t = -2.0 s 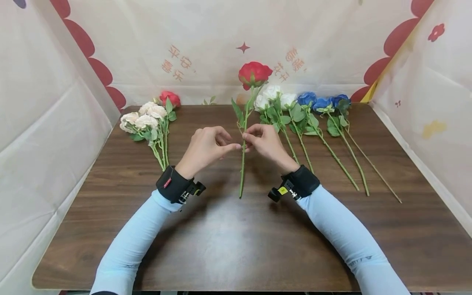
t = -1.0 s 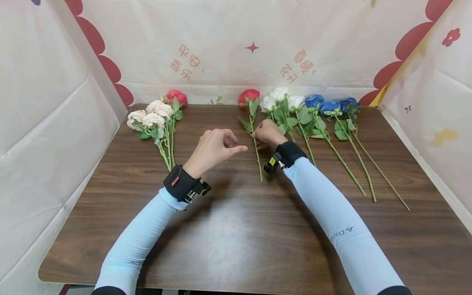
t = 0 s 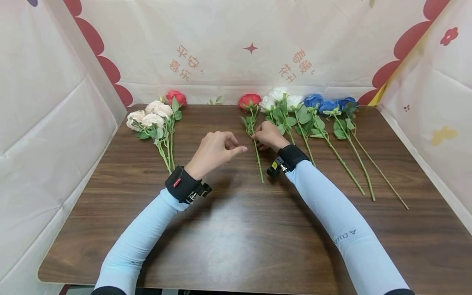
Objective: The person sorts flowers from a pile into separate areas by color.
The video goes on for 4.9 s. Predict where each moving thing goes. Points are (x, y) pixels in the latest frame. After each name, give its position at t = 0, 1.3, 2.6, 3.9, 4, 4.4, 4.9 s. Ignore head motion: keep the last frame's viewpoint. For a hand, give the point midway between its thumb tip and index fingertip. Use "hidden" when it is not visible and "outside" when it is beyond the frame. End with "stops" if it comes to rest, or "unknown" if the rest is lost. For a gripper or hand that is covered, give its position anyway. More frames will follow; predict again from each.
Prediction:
red rose: (172, 125) (172, 125) (174, 126) (173, 115) (176, 114) (201, 118) (233, 128)
left hand: (250, 148) (243, 142) (180, 145) (181, 134) (184, 133) (206, 136) (235, 146)
right hand: (260, 138) (258, 138) (257, 142) (258, 143) (258, 143) (256, 144) (248, 146)

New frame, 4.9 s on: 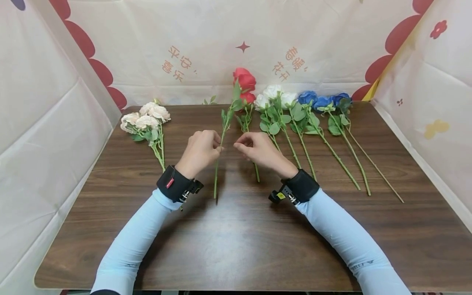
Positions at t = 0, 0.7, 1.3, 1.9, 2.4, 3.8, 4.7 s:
red rose: (225, 127) (239, 124) (238, 121) (233, 125) (228, 122) (229, 126) (230, 129)
left hand: (229, 145) (242, 146) (242, 146) (233, 135) (236, 138) stops
right hand: (242, 145) (241, 141) (242, 141) (240, 143) (241, 138) (241, 134) (248, 136)

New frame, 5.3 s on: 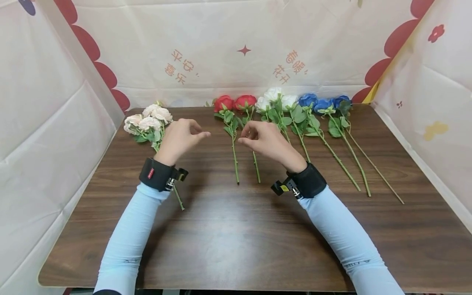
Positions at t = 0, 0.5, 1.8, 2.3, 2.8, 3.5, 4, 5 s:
pale pink flower sprig: (163, 128) (163, 128) (164, 133) (163, 133) (161, 117) (196, 116) (230, 122) (238, 124)
left hand: (211, 133) (172, 140) (172, 146) (172, 146) (171, 134) (204, 132) (234, 142) (243, 146)

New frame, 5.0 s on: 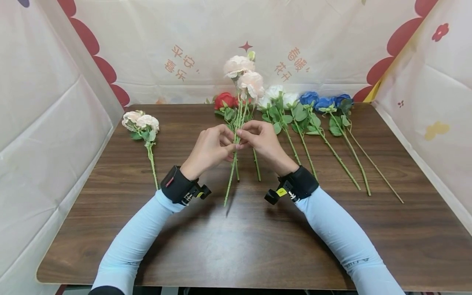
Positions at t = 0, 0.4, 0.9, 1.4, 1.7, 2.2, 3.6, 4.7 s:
pale pink flower sprig: (240, 121) (240, 121) (238, 126) (208, 129) (206, 130) (211, 133) stops
left hand: (244, 144) (244, 144) (228, 129) (200, 110) (199, 109) (195, 108) (219, 123) (148, 135)
right hand: (245, 132) (245, 132) (242, 135) (216, 135) (215, 135) (223, 137) (248, 133) (256, 134)

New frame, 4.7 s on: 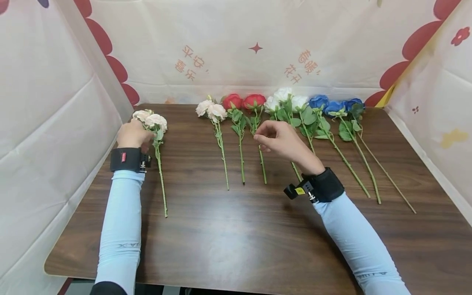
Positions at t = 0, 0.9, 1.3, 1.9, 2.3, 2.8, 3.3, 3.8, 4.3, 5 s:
leafy pale pink flower sprig: (157, 148) (159, 149) (160, 143) (183, 136) (217, 137) (242, 147) (244, 147) (243, 144) (242, 146) (203, 148)
left hand: (156, 135) (165, 144) (166, 134) (192, 125) (227, 127) (250, 137) (252, 138) (252, 136) (207, 102) (176, 96)
right hand: (262, 137) (264, 137) (265, 137) (265, 137) (259, 137) (248, 139) (248, 143) (248, 141) (249, 142) (212, 146)

